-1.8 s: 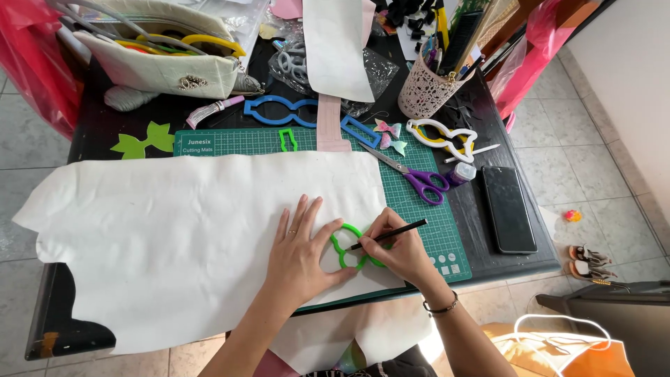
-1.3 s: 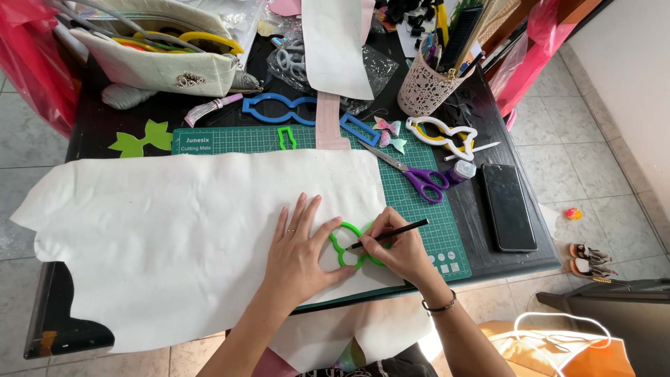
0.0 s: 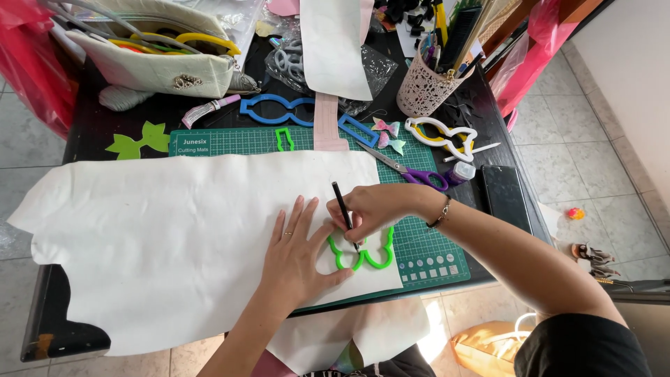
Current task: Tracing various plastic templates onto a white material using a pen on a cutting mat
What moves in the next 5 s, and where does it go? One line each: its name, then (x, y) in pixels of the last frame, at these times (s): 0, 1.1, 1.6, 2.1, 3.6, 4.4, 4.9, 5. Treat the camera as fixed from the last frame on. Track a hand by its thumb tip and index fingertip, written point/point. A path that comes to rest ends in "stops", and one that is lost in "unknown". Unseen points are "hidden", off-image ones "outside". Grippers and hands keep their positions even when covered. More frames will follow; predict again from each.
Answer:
black pen: (344, 213) (412, 222) (393, 272) (377, 286) (399, 223) (442, 219) (405, 242) (404, 242)
left hand: (355, 274)/(335, 229) (350, 271)/(339, 223) (350, 271)/(338, 223) (351, 270)/(337, 222) (349, 271)/(338, 223) (351, 271)/(339, 223) (352, 273)/(337, 223) (361, 272)/(344, 217)
right hand: (349, 237)/(349, 231) (386, 229)/(402, 225) (369, 259)/(378, 264) (360, 267)/(367, 272) (379, 231)/(392, 224) (420, 217)/(428, 211) (375, 268)/(383, 219) (376, 270)/(383, 220)

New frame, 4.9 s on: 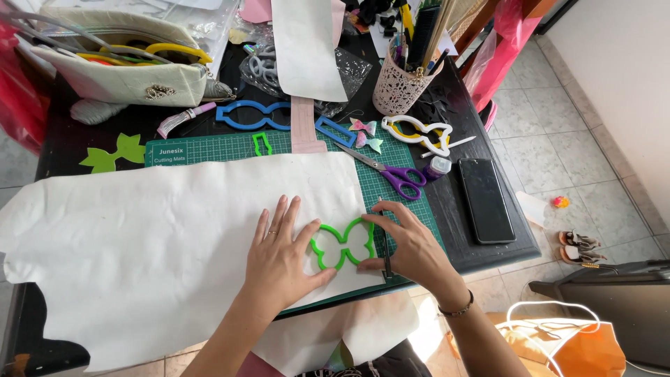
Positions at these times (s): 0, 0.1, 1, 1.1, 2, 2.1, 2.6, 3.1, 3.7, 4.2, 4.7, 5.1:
black pen: (385, 239) (385, 239) (399, 218) (390, 223) (380, 230) (372, 228) (361, 210) (371, 203) (369, 206) (367, 214) (382, 206) (383, 207)
left hand: (335, 273)/(319, 224) (345, 271)/(326, 218) (365, 264)/(354, 221) stops
right hand: (357, 266)/(363, 217) (358, 268)/(364, 219) (375, 226)/(382, 215) (366, 232)/(380, 225) (366, 228)/(373, 226) (363, 226)/(369, 226) (357, 220)/(367, 217) (358, 217)/(367, 212) (357, 220)/(364, 214) (356, 228)/(363, 222) (366, 225)/(369, 220) (366, 224)/(371, 219)

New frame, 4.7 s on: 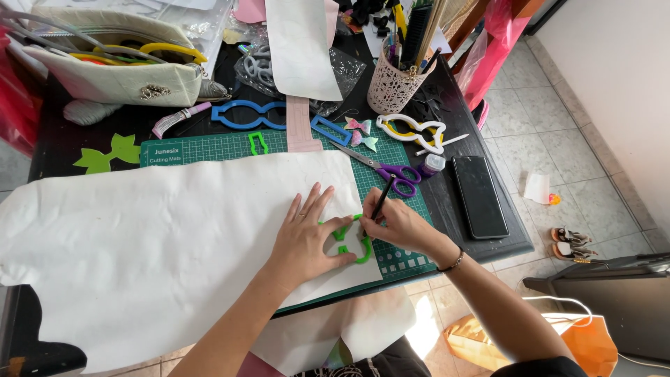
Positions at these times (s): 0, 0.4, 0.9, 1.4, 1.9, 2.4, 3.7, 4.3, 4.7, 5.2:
black pen: (380, 203) (380, 204) (392, 219) (385, 231) (386, 231) (353, 225) (391, 278) (392, 239) (389, 242) (437, 247)
green butterfly template: (341, 241) (341, 241) (341, 241) (341, 241) (341, 241) (341, 241) (341, 241) (341, 241) (341, 244) (398, 224)
left hand: (362, 259)/(350, 219) (361, 259)/(351, 219) (362, 260)/(352, 217) (362, 259)/(352, 218) (362, 259)/(352, 217) (358, 259)/(346, 224) (360, 257)/(351, 216) (353, 266)/(346, 221) (328, 346)/(324, 334) (316, 346)/(315, 348)
right hand: (364, 222)/(367, 217) (364, 221)/(368, 217) (368, 227)/(375, 222) (360, 234)/(371, 233) (360, 237)/(371, 233) (348, 239)/(363, 241) (365, 260)/(371, 263) (360, 269)/(366, 208) (353, 273)/(362, 217) (399, 254)/(426, 214)

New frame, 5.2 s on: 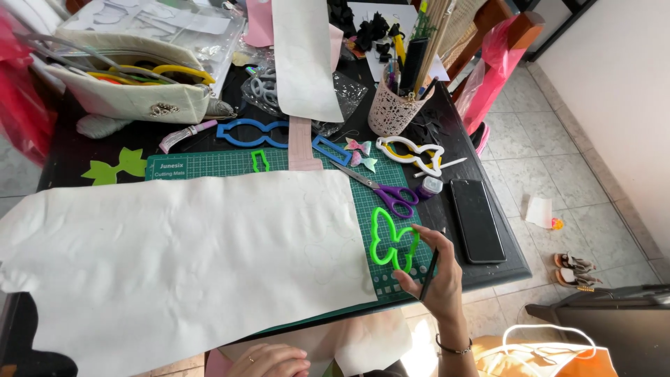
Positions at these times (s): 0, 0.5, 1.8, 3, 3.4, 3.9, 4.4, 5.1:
black pen: (432, 266) (323, 184) (283, 108) hidden (286, 106) (312, 123) (359, 194) (368, 192)
green butterfly template: (394, 242) (276, 171) (180, 171) stops
blue bow template: (265, 133) (265, 133) (267, 137) (264, 140) (259, 135) (264, 128) (305, 206) (299, 201)
large white material sheet: (188, 262) (188, 262) (193, 262) (235, 290) (239, 284) (233, 281) stops
left hand: (309, 363)/(307, 364) (292, 364)/(282, 366) (312, 325)/(305, 291) (350, 323)/(357, 324) (364, 337)/(368, 324) (301, 257)/(296, 215) (292, 243)/(262, 180) (282, 223)/(267, 189)
right hand: (395, 272)/(423, 233) (291, 193)/(301, 151) (286, 155)/(275, 132) (286, 158)/(262, 126) (283, 158)/(274, 124) (285, 165)/(276, 113) (336, 229)/(328, 179) (341, 205)/(338, 188)

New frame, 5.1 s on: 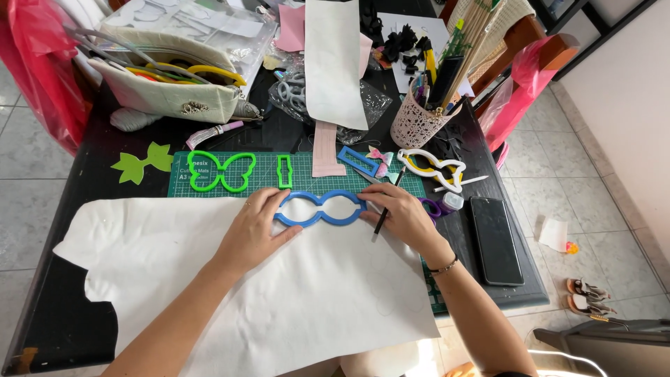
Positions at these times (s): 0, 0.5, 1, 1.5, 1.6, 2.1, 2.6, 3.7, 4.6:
black pen: (388, 204) (387, 208) (388, 210) (389, 209) (389, 208) (387, 207) (382, 206) (371, 206) (370, 205)
left hand: (300, 229)/(288, 193) (303, 233)/(286, 199) (302, 233)/(286, 200) (301, 232)/(286, 199) (300, 232)/(288, 198) (315, 227)/(309, 195) (316, 229)/(305, 197) (309, 233)/(302, 198) (308, 231)/(291, 191)
right hand: (359, 215)/(358, 198) (359, 216)/(359, 199) (361, 218)/(358, 201) (361, 217)/(357, 200) (361, 218)/(357, 201) (360, 217)/(355, 200) (354, 216)/(351, 196) (344, 223)/(344, 198) (342, 227)/(342, 196)

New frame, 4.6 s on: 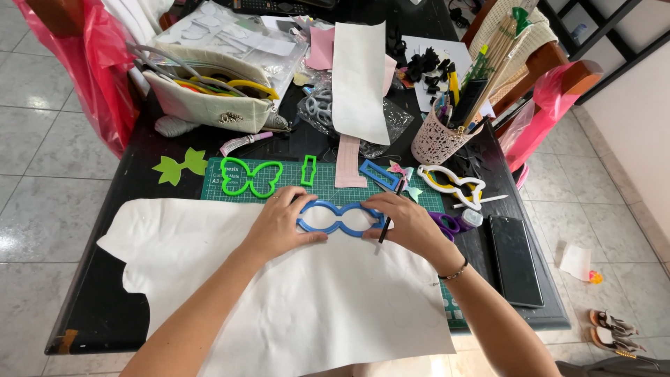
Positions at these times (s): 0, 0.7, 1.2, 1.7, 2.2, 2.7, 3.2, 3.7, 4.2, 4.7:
black pen: (389, 217) (387, 216) (389, 213) (342, 194) (330, 211) (330, 209) (337, 204) (350, 187) (357, 186) (343, 199)
right hand: (361, 236)/(363, 207) (361, 237)/(363, 208) (366, 224)/(366, 208) (324, 204)/(336, 195) (314, 211)/(326, 209) (310, 213)/(322, 209) (322, 212)/(331, 206) (338, 201)/(342, 195) (344, 199)/(349, 193) (324, 204)/(334, 199)

